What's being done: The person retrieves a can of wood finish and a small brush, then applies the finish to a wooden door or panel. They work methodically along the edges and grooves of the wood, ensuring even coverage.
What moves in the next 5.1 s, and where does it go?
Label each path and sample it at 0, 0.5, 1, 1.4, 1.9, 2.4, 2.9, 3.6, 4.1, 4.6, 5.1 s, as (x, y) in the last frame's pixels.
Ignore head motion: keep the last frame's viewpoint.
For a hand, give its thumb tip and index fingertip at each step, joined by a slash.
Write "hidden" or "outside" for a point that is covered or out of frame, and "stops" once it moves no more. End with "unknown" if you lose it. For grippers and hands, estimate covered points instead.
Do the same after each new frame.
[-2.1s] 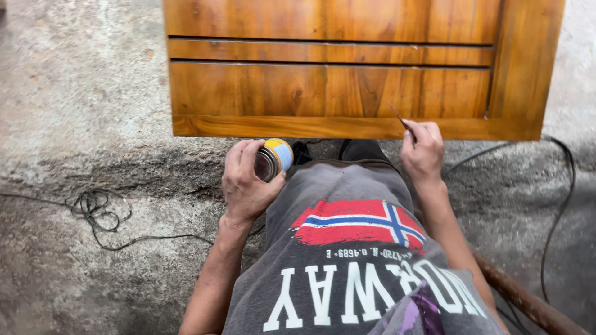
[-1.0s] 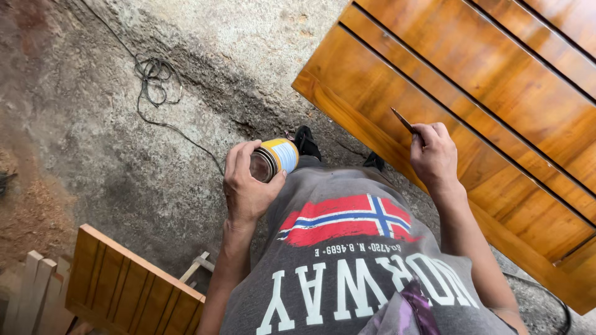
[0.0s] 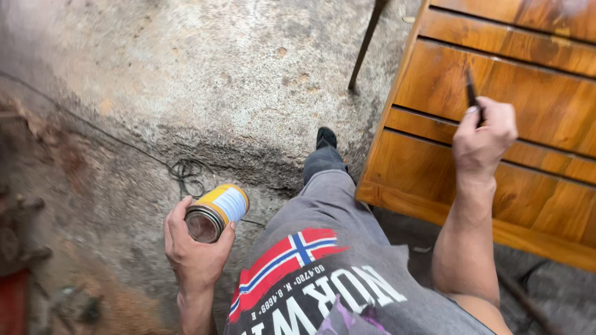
small yellow tin can: (220, 210) (227, 129) (199, 17) outside outside outside outside outside outside outside outside
round metal can lid: (202, 224) (206, 123) outside outside outside outside outside outside outside outside outside
thin blade-like applicator with dark handle: (472, 96) (465, 91) (400, 79) (365, 43) outside outside outside outside outside outside outside
left hand: (229, 224)/(187, 197) (231, 140)/(202, 88) (187, 17)/outside outside outside outside outside outside outside outside outside
right hand: (478, 112)/(477, 104) (468, 110)/(470, 98) (400, 90)/(408, 78) (358, 54)/(368, 46) outside outside outside outside outside outside outside

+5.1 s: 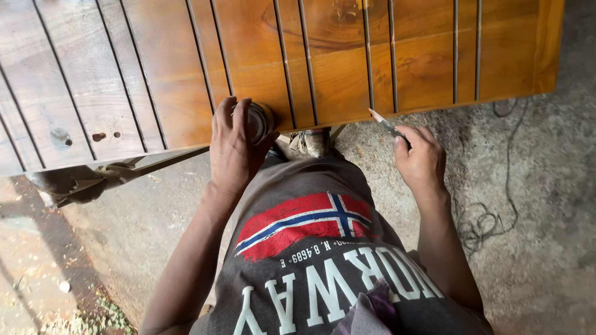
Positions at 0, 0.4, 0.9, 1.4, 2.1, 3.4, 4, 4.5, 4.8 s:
thin blade-like applicator with dark handle: (387, 126) (361, 85) (345, 71) (341, 72) (359, 29) (285, 80) (283, 85) (277, 88) (276, 85)
left hand: (274, 135)/(245, 98) (274, 109)/(252, 97) stops
right hand: (398, 139)/(398, 127) (377, 94)/(372, 85) (362, 80)/(355, 70) (357, 85)/(349, 74) (377, 47)/(370, 32) (305, 87)/(291, 78) (304, 90)/(293, 81) (296, 91)/(284, 84) (297, 91)/(285, 82)

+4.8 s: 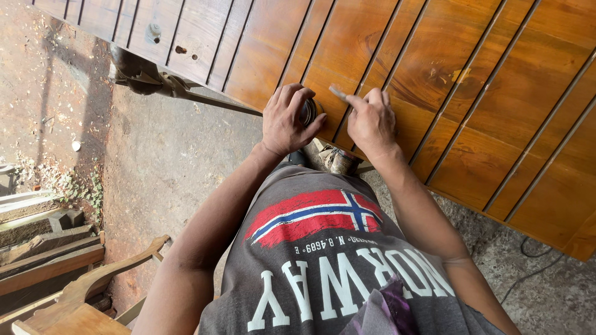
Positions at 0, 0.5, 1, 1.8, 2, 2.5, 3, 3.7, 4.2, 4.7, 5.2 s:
small yellow tin can: (312, 111) (312, 111) (307, 116) (168, 74) (131, 63) (124, 76) (127, 73) stops
round metal can lid: (307, 112) (307, 112) (300, 115) (164, 75) (129, 63) (123, 76) stops
thin blade-like applicator with dark handle: (342, 95) (336, 95) (350, 109) (286, 104) (262, 88) (260, 61) (253, 58) (256, 59) (270, 64) (245, 63) (247, 65)
left hand: (323, 116)/(311, 93) (323, 117)/(311, 93) (312, 136)/(298, 85) (173, 98)/(159, 44) (141, 84)/(122, 34) (133, 98)/(118, 50) (136, 96)/(121, 50) stops
right hand: (355, 110)/(350, 97) (349, 107)/(344, 94) (363, 124)/(358, 111) (289, 121)/(290, 111) (264, 102)/(266, 94) (265, 79)/(262, 63) (258, 74)/(257, 60) (260, 76)/(258, 61) (272, 82)/(270, 68) (251, 81)/(247, 64) (251, 85)/(249, 70)

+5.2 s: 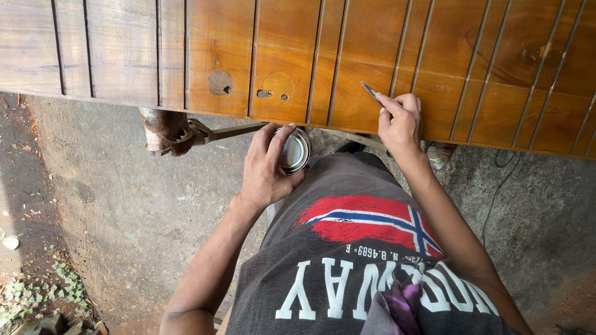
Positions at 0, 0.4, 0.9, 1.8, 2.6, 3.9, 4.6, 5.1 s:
small yellow tin can: (294, 150) (294, 152) (294, 153) (290, 153) (285, 154) (272, 166) (271, 168) (306, 162)
round metal can lid: (292, 151) (293, 153) (293, 154) (289, 154) (285, 155) (271, 167) (270, 169) (305, 162)
thin blade-like applicator with dark handle: (372, 92) (373, 95) (358, 98) (371, 96) (345, 86) (307, 84) (308, 87) (344, 119)
left hand: (301, 170)/(291, 124) (301, 171)/(291, 126) (300, 172)/(292, 128) (298, 171)/(288, 129) (294, 172)/(282, 131) (283, 183)/(268, 144) (282, 185)/(265, 146) (314, 179)/(301, 133)
right hand: (383, 111)/(377, 97) (382, 113)/(377, 100) (374, 113)/(367, 100) (379, 113)/(373, 100) (360, 98)/(352, 89) (330, 94)/(318, 86) (328, 98)/(318, 89) (354, 131)/(353, 125)

